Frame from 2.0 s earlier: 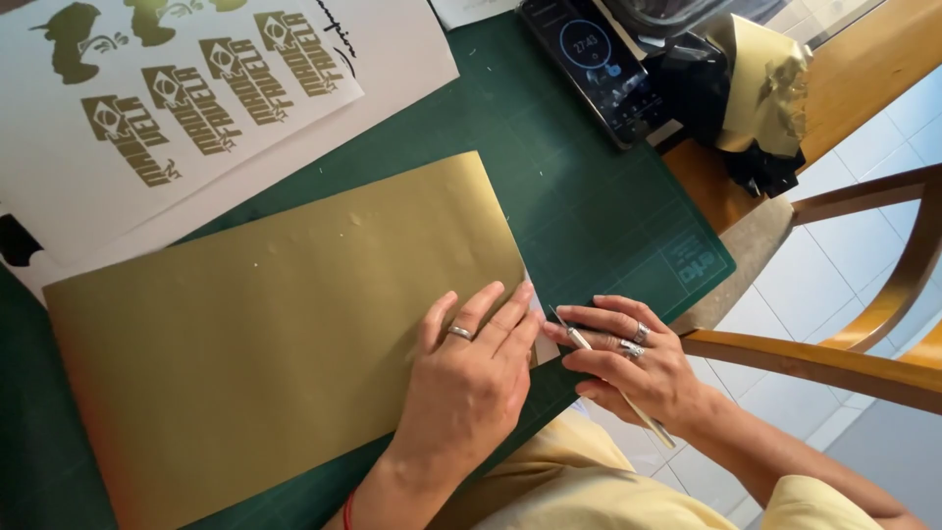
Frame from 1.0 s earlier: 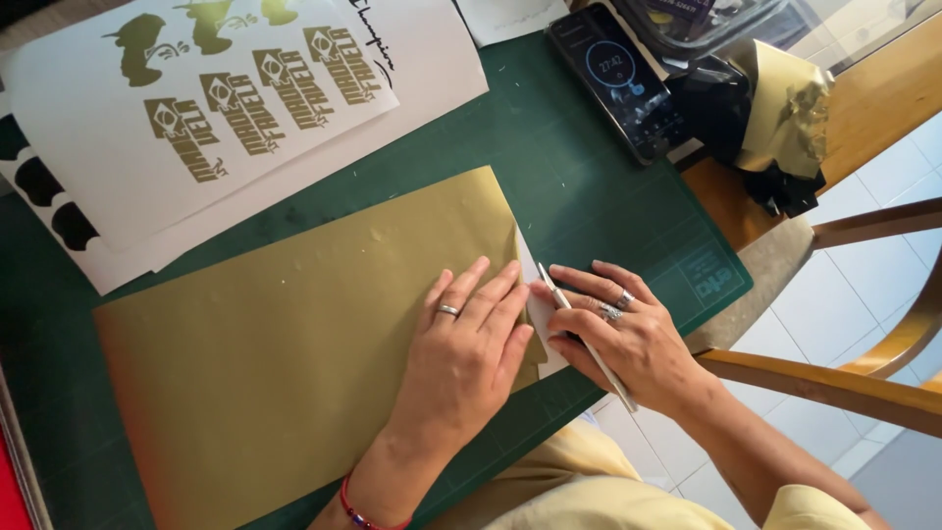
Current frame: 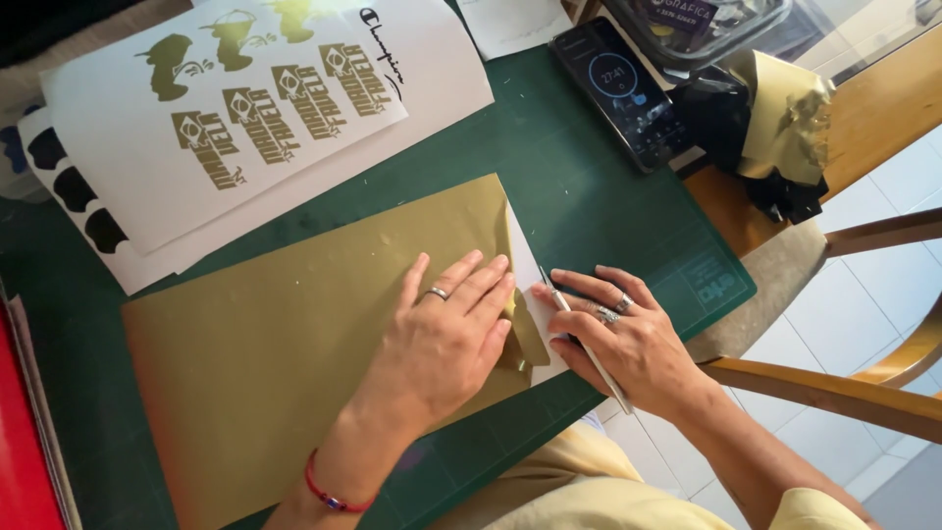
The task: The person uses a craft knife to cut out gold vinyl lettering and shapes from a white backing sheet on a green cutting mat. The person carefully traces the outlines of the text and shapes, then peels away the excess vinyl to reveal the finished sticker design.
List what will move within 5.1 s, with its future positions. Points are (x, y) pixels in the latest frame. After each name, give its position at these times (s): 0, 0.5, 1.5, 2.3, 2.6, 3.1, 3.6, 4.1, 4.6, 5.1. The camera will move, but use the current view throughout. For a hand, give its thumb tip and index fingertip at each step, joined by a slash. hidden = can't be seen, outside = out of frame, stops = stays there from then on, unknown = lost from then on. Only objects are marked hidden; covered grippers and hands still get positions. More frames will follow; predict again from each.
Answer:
silver craft knife: (586, 343) (589, 344) (572, 314) stops
left hand: (506, 322)/(513, 280) (480, 297)/(501, 269) (507, 291)/(504, 233) (493, 262)/(518, 244) (479, 245)/(489, 240) (473, 272)/(491, 264) (496, 258)/(482, 231) (489, 253)/(480, 230) (486, 249)/(479, 225) (488, 267)/(527, 237)
right hand: (551, 333)/(560, 332) (558, 346)/(551, 335) (537, 330)/(534, 298) (551, 322)/(526, 291) (561, 316)/(526, 291) stops

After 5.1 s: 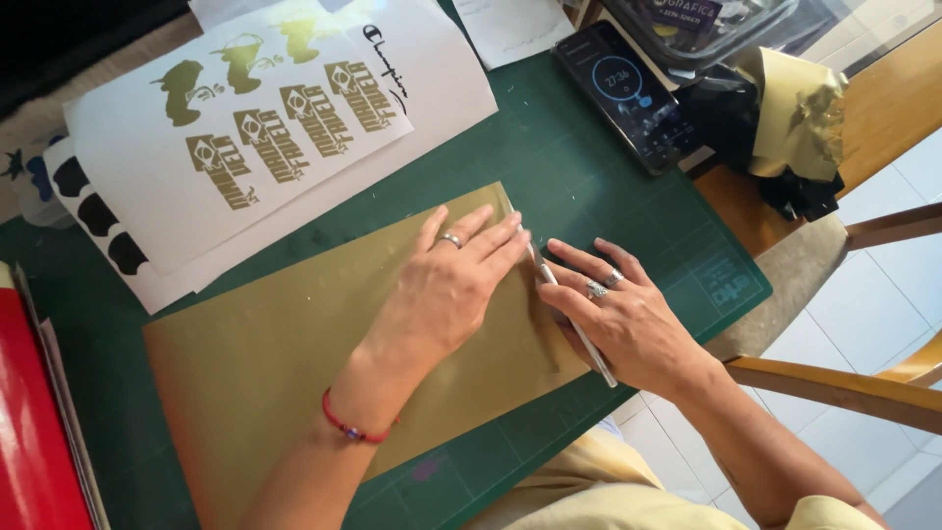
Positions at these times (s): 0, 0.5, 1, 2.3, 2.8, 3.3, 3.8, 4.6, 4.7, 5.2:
left hand: (488, 270)/(526, 239) (557, 292)/(520, 216) (520, 301)/(499, 244) (481, 302)/(488, 249) (476, 310)/(476, 254) (465, 317)/(463, 254) (453, 322)/(454, 255) (439, 330)/(438, 262) stops
right hand: (564, 319)/(529, 291) (545, 331)/(531, 300) (545, 328)/(538, 305) (542, 329)/(533, 304) stops

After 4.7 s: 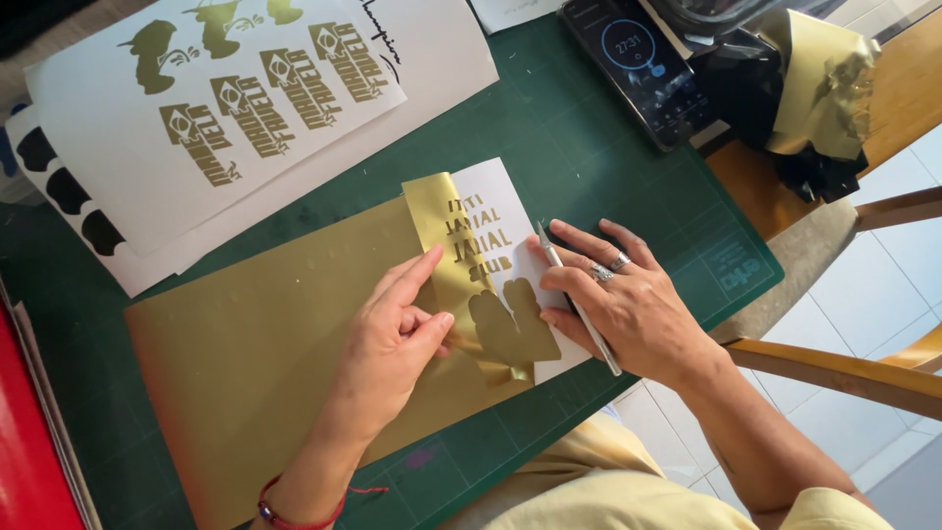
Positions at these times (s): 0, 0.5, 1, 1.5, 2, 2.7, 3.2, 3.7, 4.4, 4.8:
silver craft knife: (577, 302) (579, 300) (567, 303) (572, 301) (573, 303) (550, 303) (536, 301) stops
left hand: (442, 319)/(439, 249) (440, 326)/(435, 250) (439, 317)/(434, 247) (430, 316)/(427, 247) (422, 318)/(421, 250) (431, 316)/(432, 249) (434, 324)/(441, 257) stops
right hand: (544, 315)/(539, 290) (543, 319)/(540, 287) (524, 357)/(535, 284) (529, 339)/(543, 284) (532, 340)/(547, 286) (513, 324)/(517, 289) (515, 295)/(500, 272) stops

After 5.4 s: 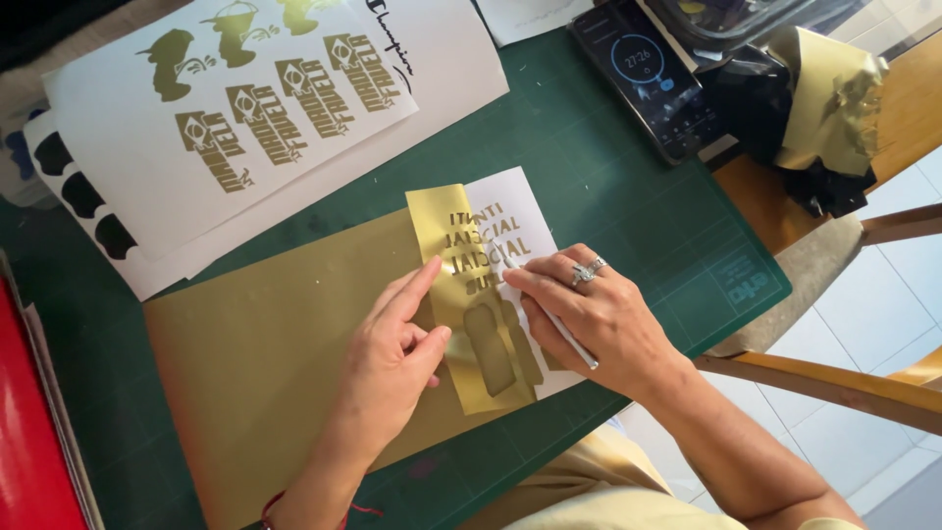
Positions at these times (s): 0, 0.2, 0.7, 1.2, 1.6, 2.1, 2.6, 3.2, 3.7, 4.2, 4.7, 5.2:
silver craft knife: (545, 311) (545, 312) (542, 312) (555, 309) (558, 300) (558, 289) (550, 292) (552, 286) (553, 283) (547, 295) (542, 308) (537, 313)
left hand: (438, 333)/(443, 263) (435, 334)/(438, 265) (437, 334)/(439, 264) (435, 333)/(441, 264) (441, 331)/(446, 276) (439, 326)/(450, 262) (435, 339)/(436, 255) (424, 334)/(418, 251) (420, 332)/(406, 247) (423, 339)/(408, 254) (414, 339)/(405, 259) (415, 340)/(406, 260)
right hand: (526, 304)/(509, 280) (527, 303)/(510, 279) (524, 305)/(507, 283) (529, 312)/(518, 285) (533, 301)/(521, 271) (534, 298)/(522, 268) (529, 302)/(520, 271) (528, 301)/(525, 265) (529, 300)/(523, 259) (527, 306)/(513, 274) (523, 322)/(517, 284) (522, 324)/(509, 293)

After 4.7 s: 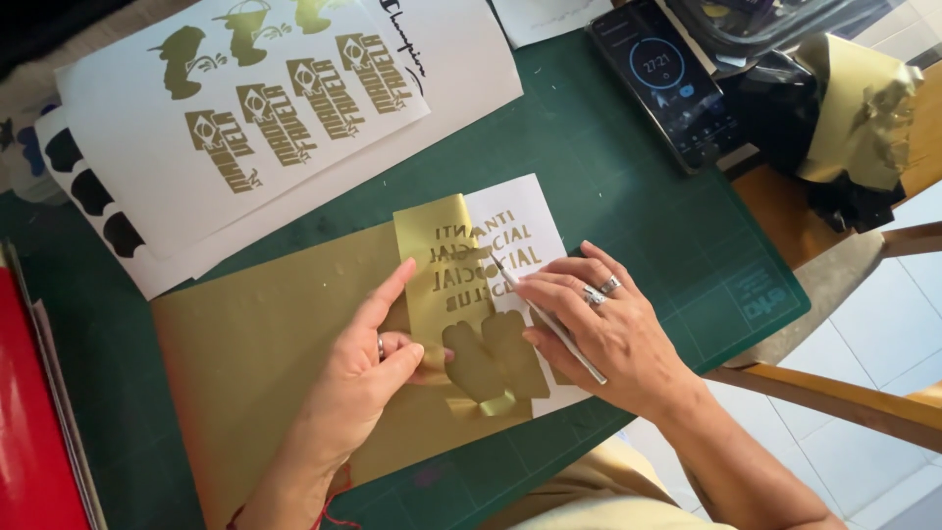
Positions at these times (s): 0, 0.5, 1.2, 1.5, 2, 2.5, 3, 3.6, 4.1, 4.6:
left hand: (417, 344)/(410, 263) (418, 345)/(411, 264) (428, 347)/(427, 263) (434, 347)/(435, 263) (435, 348)/(429, 264) (431, 349)/(425, 263) (426, 349)/(420, 264) (424, 351)/(419, 265) (414, 355)/(415, 275) (404, 356)/(405, 274)
right hand: (527, 331)/(522, 292) (527, 333)/(514, 302) (532, 321)/(523, 291) (537, 318)/(525, 289) stops

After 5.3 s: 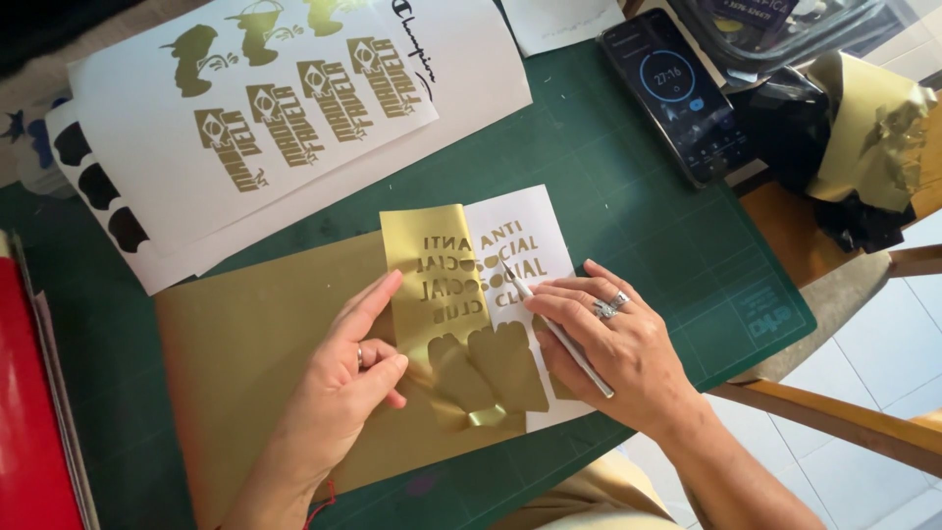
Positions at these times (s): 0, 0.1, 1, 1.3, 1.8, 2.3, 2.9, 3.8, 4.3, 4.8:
silver craft knife: (555, 325) (556, 326) (560, 324) (560, 323) (561, 323) (592, 334) (562, 360) (567, 346) (537, 333) (537, 332)
right hand: (542, 332)/(529, 305) (543, 331)/(530, 305) (547, 329)/(535, 303) (546, 331)/(535, 302) (547, 329)/(534, 300) (569, 343)/(550, 309) (512, 414)/(540, 369) (521, 393)/(545, 352) (512, 372)/(504, 341) (511, 372)/(508, 338)

